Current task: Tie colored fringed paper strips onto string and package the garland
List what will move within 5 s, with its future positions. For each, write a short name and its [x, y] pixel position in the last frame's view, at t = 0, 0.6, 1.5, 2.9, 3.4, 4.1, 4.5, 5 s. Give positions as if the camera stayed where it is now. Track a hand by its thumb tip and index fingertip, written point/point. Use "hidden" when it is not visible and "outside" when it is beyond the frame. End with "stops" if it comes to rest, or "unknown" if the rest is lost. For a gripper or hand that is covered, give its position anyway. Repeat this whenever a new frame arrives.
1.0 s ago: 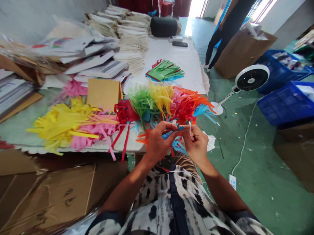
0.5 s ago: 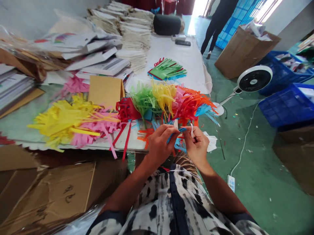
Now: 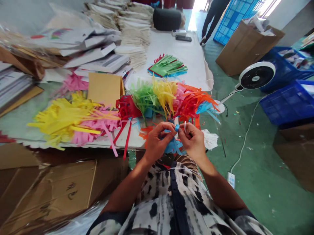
white string: [185, 127] [177, 132] [179, 132] [207, 132] [215, 127] [217, 123] [193, 125] [189, 125]
blue paper tassel: [173, 144] [168, 141] [171, 146] [185, 141] [179, 147] stops
red paper tassel: [185, 106] [185, 106] [185, 106] [185, 106] [187, 101] [203, 67] [193, 126] [186, 138]
left hand: [177, 131]/[173, 132] [173, 127]/[167, 124] [177, 130]/[176, 132] [182, 137]/[181, 132] [181, 115]/[181, 108] [190, 70]/[196, 61] [195, 113]/[197, 108] [189, 119]/[187, 117]
right hand: [178, 129]/[178, 131] [177, 132]/[178, 142] [177, 135]/[179, 140] [225, 118]/[224, 123] [220, 119]/[216, 124] [219, 122]/[214, 127] [192, 129]/[191, 132] [189, 128]/[187, 132]

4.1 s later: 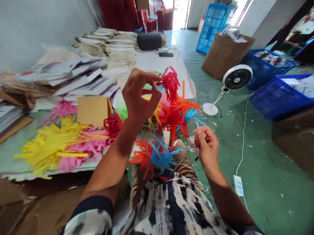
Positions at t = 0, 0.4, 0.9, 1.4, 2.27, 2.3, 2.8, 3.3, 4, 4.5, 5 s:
white string: [197, 131] [173, 136] [171, 137] [170, 136] [169, 135] [169, 135] [174, 134] [174, 134] [169, 136] [172, 138] [190, 128]
red paper tassel: [170, 85] [171, 138] [168, 150] [165, 151] [164, 150] [164, 150] [165, 151] [166, 151] [164, 151] [164, 152] [156, 147]
left hand: [159, 89]/[162, 82] [169, 126]/[170, 122] [168, 131]/[168, 129] [167, 133]/[164, 132] [167, 131]/[167, 133] [167, 131]/[167, 133] [169, 135]/[171, 136] [170, 138]/[172, 138] [170, 138]/[169, 133] [171, 139]/[170, 134] [162, 125]/[162, 126]
right hand: [198, 129]/[196, 135] [172, 140]/[172, 143] [170, 139]/[171, 143] [169, 139]/[170, 141] [170, 137]/[170, 141] [170, 137]/[170, 141] [171, 136]/[174, 133] [172, 136]/[172, 136] [171, 136]/[172, 139] [173, 135]/[174, 137] [187, 127]/[189, 131]

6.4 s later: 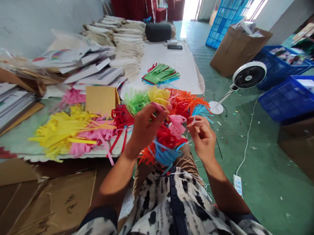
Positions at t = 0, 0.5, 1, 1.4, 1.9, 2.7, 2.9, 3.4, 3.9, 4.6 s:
white string: [192, 123] [180, 128] [179, 129] [180, 131] [177, 129] [183, 125] [186, 123] [186, 125] [188, 127] [196, 124]
pink paper tassel: [176, 124] [177, 140] [174, 143] [175, 143] [173, 142] [175, 141] [174, 137] [175, 140] [175, 140] [178, 142]
left hand: [169, 113]/[168, 114] [177, 118]/[176, 119] [176, 120]/[176, 121] [175, 119]/[176, 122] [178, 122]/[175, 123] [179, 126]/[180, 125] [185, 130]/[186, 127] [185, 121]/[184, 119] [187, 125]/[184, 117] [191, 133]/[189, 129]
right hand: [189, 126]/[189, 130] [180, 131]/[179, 135] [180, 133]/[179, 135] [179, 132]/[179, 136] [174, 132]/[176, 135] [179, 127]/[182, 133] [184, 125]/[189, 135] [182, 127]/[183, 133] [182, 129]/[185, 135] [196, 122]/[194, 124]

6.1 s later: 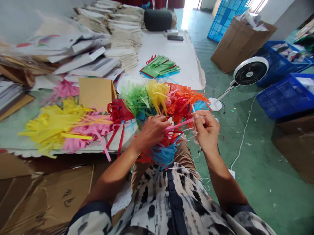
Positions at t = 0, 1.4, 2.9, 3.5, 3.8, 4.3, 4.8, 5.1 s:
white string: [194, 112] [194, 111] [190, 115] [190, 116] [189, 116] [194, 114] [186, 114] [186, 114]
pink paper tassel: [168, 134] [168, 139] [146, 129] stops
yellow paper tassel: [158, 93] [158, 93] [158, 93] [155, 98] [157, 87] [177, 124] [176, 129] [175, 127]
left hand: [164, 130]/[168, 131] [182, 141]/[182, 136] [163, 111]/[164, 112] [160, 97]/[162, 96] [151, 68]/[150, 65] [182, 116]/[184, 116] [183, 122]/[184, 121] [180, 118]/[178, 120]
right hand: [195, 114]/[192, 117] [195, 113]/[192, 117] [191, 117]/[188, 122] [190, 118]/[188, 124] [190, 119]/[187, 123] [195, 118]/[191, 122] [185, 118]/[183, 120] [185, 117]/[182, 121]

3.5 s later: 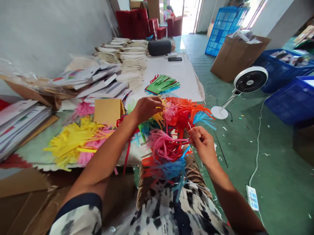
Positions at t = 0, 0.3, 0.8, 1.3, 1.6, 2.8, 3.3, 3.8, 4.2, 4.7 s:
white string: [190, 127] [189, 128] [193, 126] [186, 126] [185, 127] [184, 132] [183, 132] [198, 134] [197, 127] [194, 126]
yellow paper tassel: [158, 112] [159, 104] [177, 136] [176, 141] [176, 139] [175, 139] [174, 140] [173, 139] [165, 140] [165, 140]
green paper tassel: [146, 125] [146, 125] [146, 125] [146, 125] [146, 125] [146, 125] [146, 125] [146, 125] [138, 112] [141, 119]
left hand: [162, 111]/[164, 110] [153, 89]/[152, 87] [181, 128]/[184, 128] [183, 134]/[185, 133] [180, 131]/[179, 132] [183, 131]/[180, 132] [183, 135]/[180, 134] [177, 143]/[171, 138] [151, 125]/[154, 128] [146, 102]/[143, 103]
right hand: [190, 130]/[189, 135] [190, 131]/[188, 135] [194, 130]/[191, 133] [185, 130]/[183, 132] [184, 129]/[183, 133] [181, 133]/[182, 133] [184, 131]/[184, 134] [207, 123]/[208, 129] [201, 124]/[201, 129] [197, 126]/[197, 130]

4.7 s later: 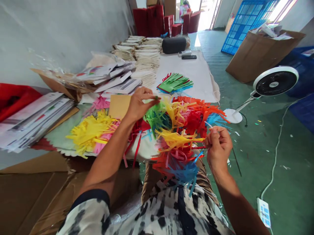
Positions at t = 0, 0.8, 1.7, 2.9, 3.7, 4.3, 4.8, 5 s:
white string: [210, 128] [209, 125] [202, 132] [200, 138] [192, 126] [190, 129] [192, 125] [193, 125]
green paper tassel: [156, 116] [182, 118] [193, 128] [190, 130] [185, 133] [183, 130] stops
left hand: [160, 100]/[157, 101] [194, 114]/[191, 113] [196, 126]/[193, 129] [199, 131]/[194, 129] [192, 124]/[187, 127] [191, 125]/[184, 123] [186, 121]/[183, 121] [188, 122]/[184, 123]
right hand: [213, 128]/[212, 133] [212, 126]/[210, 131] [199, 128]/[198, 129] [197, 132]/[197, 132] [192, 128]/[194, 136] [191, 130]/[191, 135] [197, 127]/[196, 130] [198, 126]/[196, 129]

